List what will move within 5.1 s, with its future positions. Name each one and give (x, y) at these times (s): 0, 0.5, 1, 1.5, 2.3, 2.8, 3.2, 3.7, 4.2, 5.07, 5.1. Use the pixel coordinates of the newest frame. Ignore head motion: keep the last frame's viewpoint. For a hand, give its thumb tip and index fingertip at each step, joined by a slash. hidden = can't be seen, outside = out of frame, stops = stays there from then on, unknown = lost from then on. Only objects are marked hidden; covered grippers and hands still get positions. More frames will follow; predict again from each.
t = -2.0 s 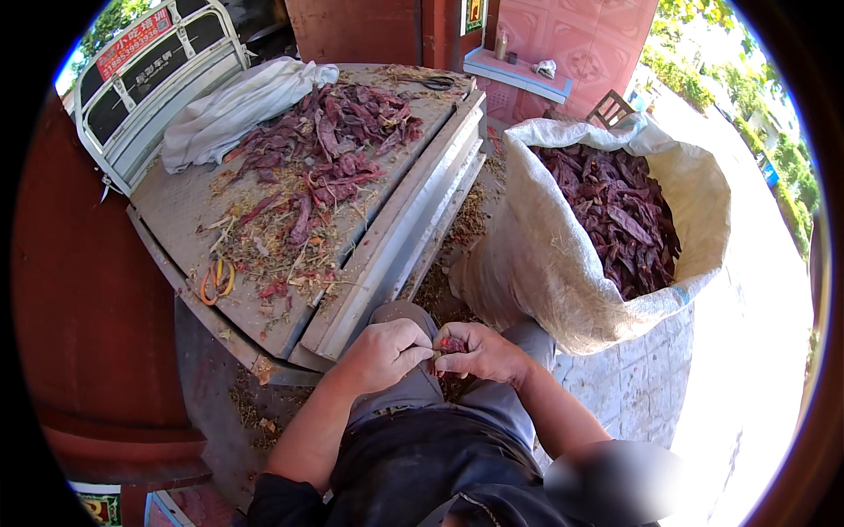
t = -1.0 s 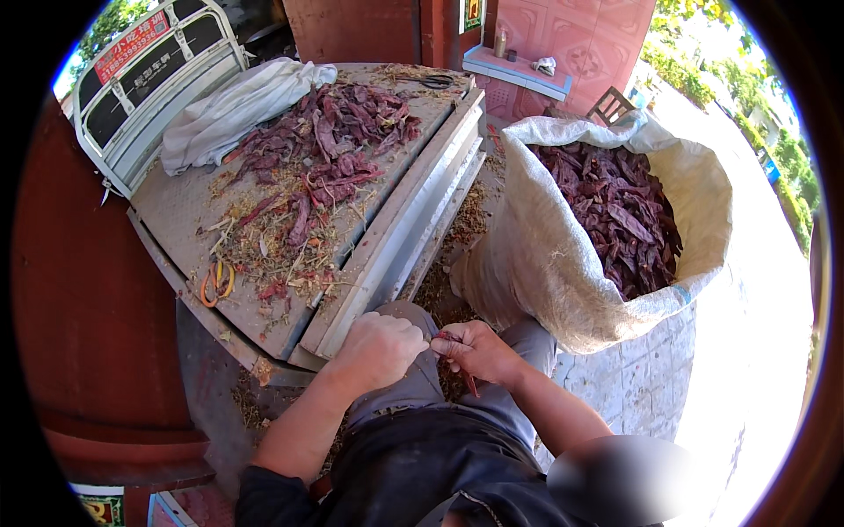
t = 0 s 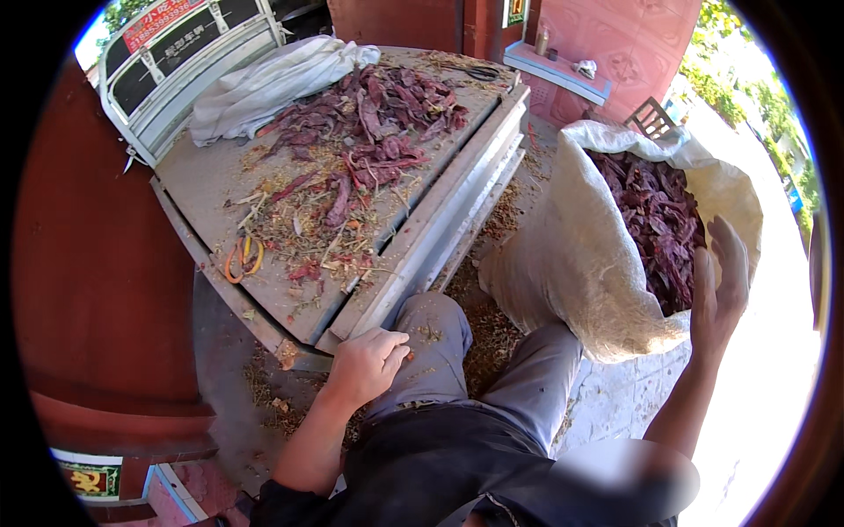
small red chili piece: (305, 271) (305, 271) (320, 273) (468, 343) hidden hidden hidden hidden hidden hidden hidden
tiny brownish chili scrap: hidden hidden hidden hidden (302, 287) (420, 333) (433, 342) (447, 337) hidden hidden hidden
thin dried red chili pepper: (293, 186) (293, 186) (293, 186) (293, 186) (293, 186) (293, 186) (293, 186) (293, 186) (293, 186) (260, 162) (254, 165)
left hand: (398, 346)/(396, 336) (295, 279)/(288, 271) (315, 284)/(318, 282) (390, 334)/(390, 327) (298, 283)/(298, 280) (407, 337)/(408, 329) (419, 344)/(425, 335) (425, 337)/(429, 333) (305, 252)/(303, 247) (258, 191)/(259, 197) (260, 197)/(261, 202)
right hand: (699, 247)/(717, 222) (547, 343)/(547, 337) (466, 347)/(463, 342) (466, 341)/(459, 341) (554, 316)/(558, 292) (423, 351)/(427, 326) (439, 343)/(433, 344) (460, 330)/(454, 332) (690, 253)/(693, 232) (485, 361)/(487, 356) (481, 359)/(483, 355)

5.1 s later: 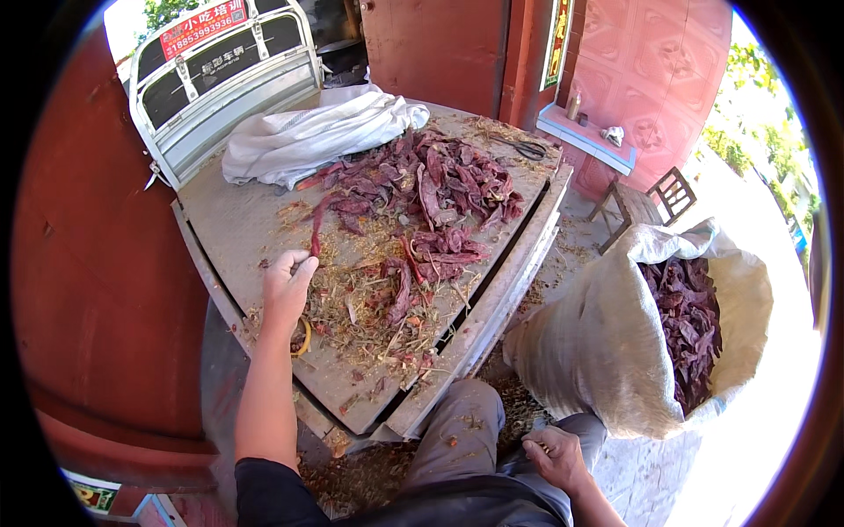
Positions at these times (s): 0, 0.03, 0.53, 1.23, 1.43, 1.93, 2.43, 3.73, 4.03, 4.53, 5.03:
thin dried red chili pepper: (316, 232) (310, 235) (448, 371) (529, 438) (534, 438) (534, 434) (548, 462) (609, 457) (718, 357) hidden hidden
broad purplish dried chili pepper: (401, 294) (401, 294) (401, 294) (401, 294) (401, 294) (401, 294) (401, 294) (401, 294) (401, 294) (380, 285) (404, 303)
left hand: (309, 259)/(308, 264) (311, 266)/(311, 270) (459, 403)/(458, 403) (491, 444)/(488, 432) (502, 444)/(497, 437) (520, 436)/(515, 421) (516, 423)/(521, 417) (503, 436)/(500, 425) (471, 387)/(468, 373) (364, 312)/(352, 302) (374, 341)/(365, 329)
right hand: (526, 447)/(526, 443) (522, 446)/(523, 442) (474, 418)/(468, 423) (511, 447)/(514, 442) (518, 444)/(516, 439) (535, 431)/(526, 431) (527, 441)/(518, 448) (620, 432)/(605, 443) (729, 361)/(729, 349) (665, 410)/(670, 398) (553, 418)/(549, 408)

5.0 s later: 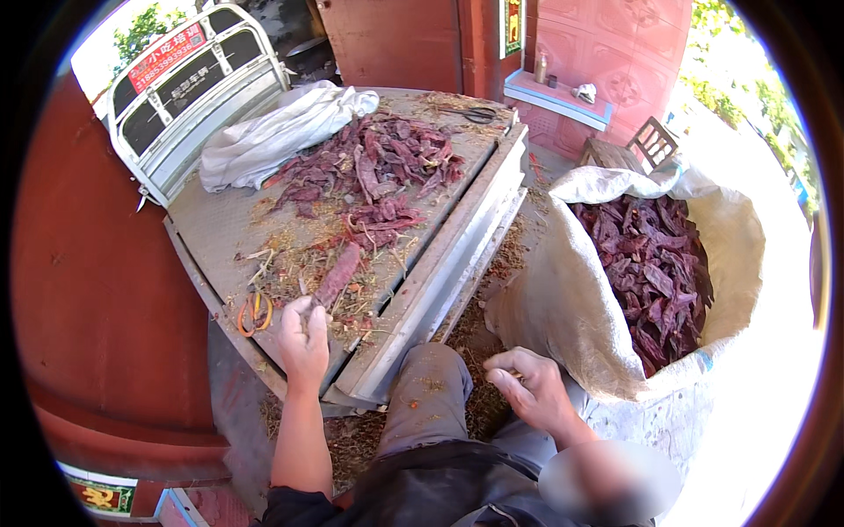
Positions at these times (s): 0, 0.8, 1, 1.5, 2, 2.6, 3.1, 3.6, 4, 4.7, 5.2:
broad purplish dried chili pepper: (339, 274) (497, 368) (495, 372) (507, 379) (509, 386) (506, 404) (495, 396) (519, 383) (491, 390) (495, 410) (685, 286)
small shriveled chili pepper: hidden hidden hidden hidden hidden (297, 304) (466, 367) (486, 368) (483, 380) (476, 402) hidden
left hand: (318, 313)/(311, 303) (461, 399)/(459, 394) (461, 402)/(460, 397) (339, 288)/(333, 283) (312, 290)/(309, 283) (295, 298)/(292, 292) (447, 370)/(450, 361) (457, 384)/(457, 359) (470, 381)/(474, 370) (455, 367)/(458, 370) (364, 290)/(359, 280)
right hand: (491, 376)/(489, 366) (499, 338)/(480, 340) (498, 340)/(482, 342) (509, 351)/(498, 352) (512, 357)/(502, 359) (488, 373)/(487, 368) (472, 373)/(468, 357) (501, 358)/(498, 350) (472, 394)/(474, 392) (483, 413)/(468, 408) (683, 290)/(698, 253)

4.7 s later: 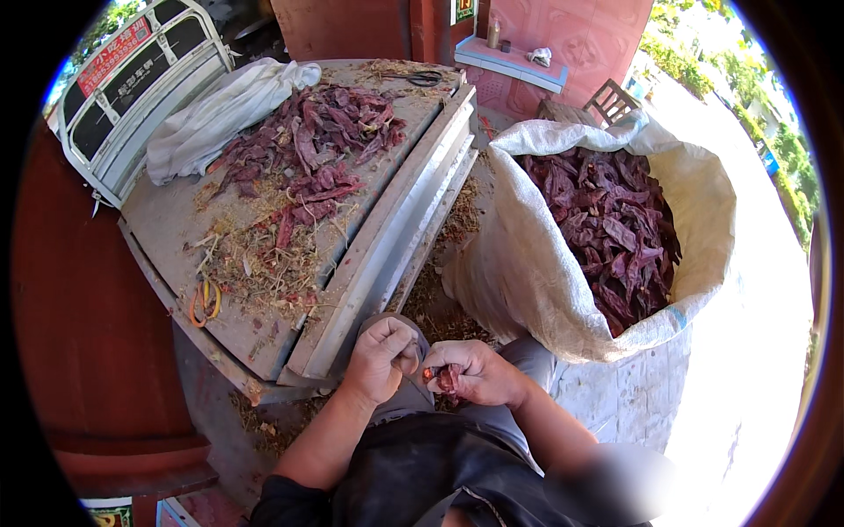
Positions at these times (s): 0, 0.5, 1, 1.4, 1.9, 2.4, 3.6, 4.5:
broad purplish dried chili pepper: (450, 381) (651, 239) hidden hidden hidden hidden hidden hidden
slender bright red chili pepper: (285, 228) (285, 228) (287, 225) (307, 216) (389, 193) (381, 176) (341, 240) (370, 180)
purplish dried chili pepper: hidden hidden hidden hidden hidden hidden (457, 328) (431, 315)
left hand: (408, 337)/(412, 339) (310, 264)/(304, 255) (277, 247)/(271, 239) (284, 253)/(281, 248) (359, 224)/(356, 217) (339, 234)/(341, 228) (317, 235)/(310, 239) (341, 224)/(342, 223)
right hand: (440, 384)/(423, 379) (649, 243)/(664, 204) (589, 302)/(598, 275) (478, 373)/(478, 367) (472, 352)/(476, 353) (457, 360)/(458, 351) (446, 349)/(448, 335) (434, 333)/(435, 326)

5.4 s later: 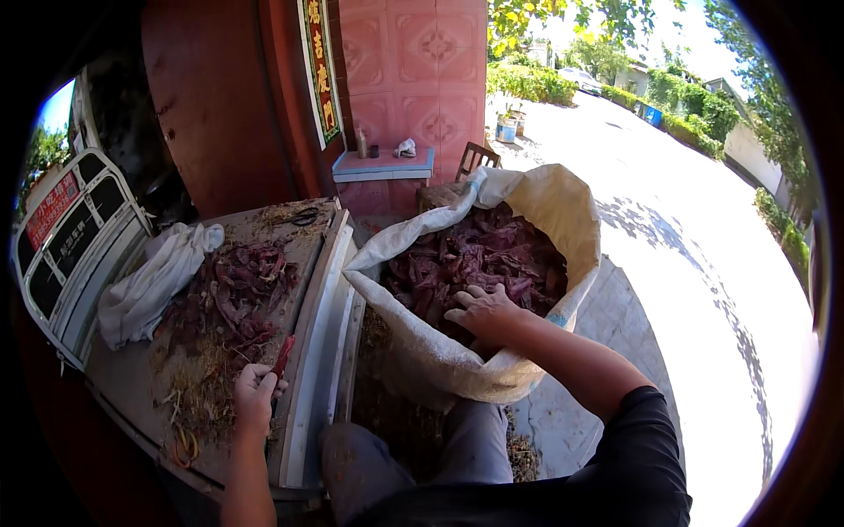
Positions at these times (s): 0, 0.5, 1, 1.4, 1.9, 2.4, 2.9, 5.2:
slender bright red chili pepper: (282, 358) (280, 379) (321, 384) (366, 404) (367, 425) (378, 444) hidden (342, 431)
left hand: (268, 375)/(268, 372) (267, 398)/(267, 396) (306, 403)/(308, 401) (358, 433)/(352, 418) (357, 443)/(350, 428) (367, 454)/(365, 437) (375, 462)/(371, 464) (311, 442)/(315, 441)
right hand: (473, 337)/(451, 312) (515, 275)/(515, 255) (459, 310)/(452, 291) (367, 410)/(363, 409) (376, 432)/(382, 423) (385, 454)/(383, 445) (387, 462)/(396, 454) (326, 444)/(327, 436)

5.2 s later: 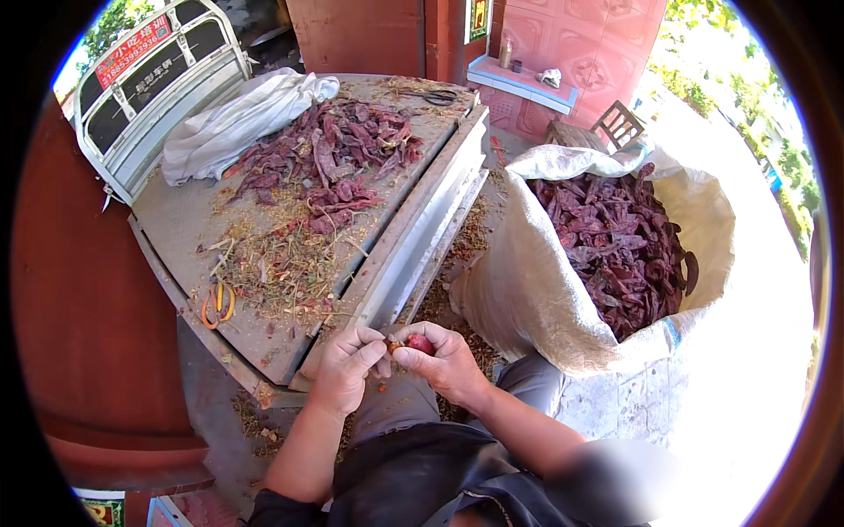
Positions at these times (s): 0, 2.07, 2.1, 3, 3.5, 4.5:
slender bright red chili pepper: (415, 344) (577, 310) (602, 300) hidden hidden hidden
bunch of dried red chilies: (340, 204) (340, 204) (340, 204) (340, 204) (339, 212) (287, 254)
left hand: (374, 345)/(379, 345) (366, 337)/(366, 325) (359, 336)/(359, 325) (324, 237)/(324, 209) (320, 238)/(334, 214) (266, 251)/(264, 246)
right hand: (395, 354)/(397, 344) (563, 301)/(564, 293) (588, 289)/(590, 280) (497, 403)/(504, 394) (530, 380)/(519, 386) (522, 379)/(516, 381)

